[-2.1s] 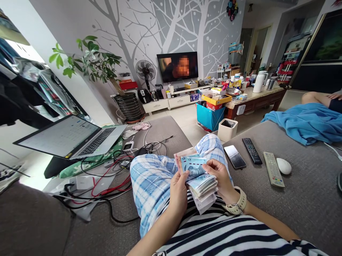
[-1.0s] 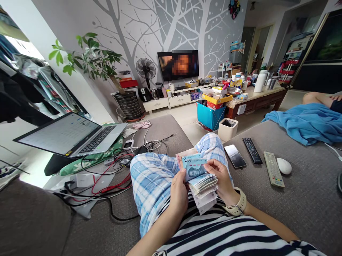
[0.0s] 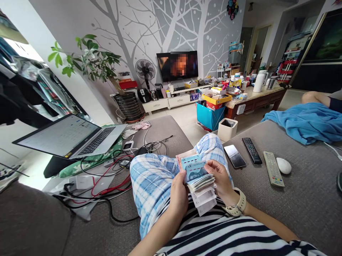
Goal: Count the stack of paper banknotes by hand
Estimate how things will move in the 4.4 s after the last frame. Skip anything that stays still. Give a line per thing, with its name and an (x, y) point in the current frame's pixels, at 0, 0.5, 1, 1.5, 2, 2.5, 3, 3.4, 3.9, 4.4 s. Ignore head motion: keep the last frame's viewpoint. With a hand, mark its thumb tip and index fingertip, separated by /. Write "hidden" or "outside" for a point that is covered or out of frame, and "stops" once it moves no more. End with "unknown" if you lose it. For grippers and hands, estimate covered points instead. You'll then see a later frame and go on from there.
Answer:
left hand: (187, 172)/(191, 174) (186, 172)/(190, 168) stops

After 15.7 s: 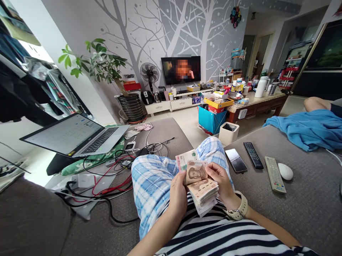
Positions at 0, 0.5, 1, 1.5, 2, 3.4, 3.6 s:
right hand: (206, 169)/(208, 175) (208, 167)/(208, 177) (204, 170)/(207, 167) (205, 169)/(208, 175) stops

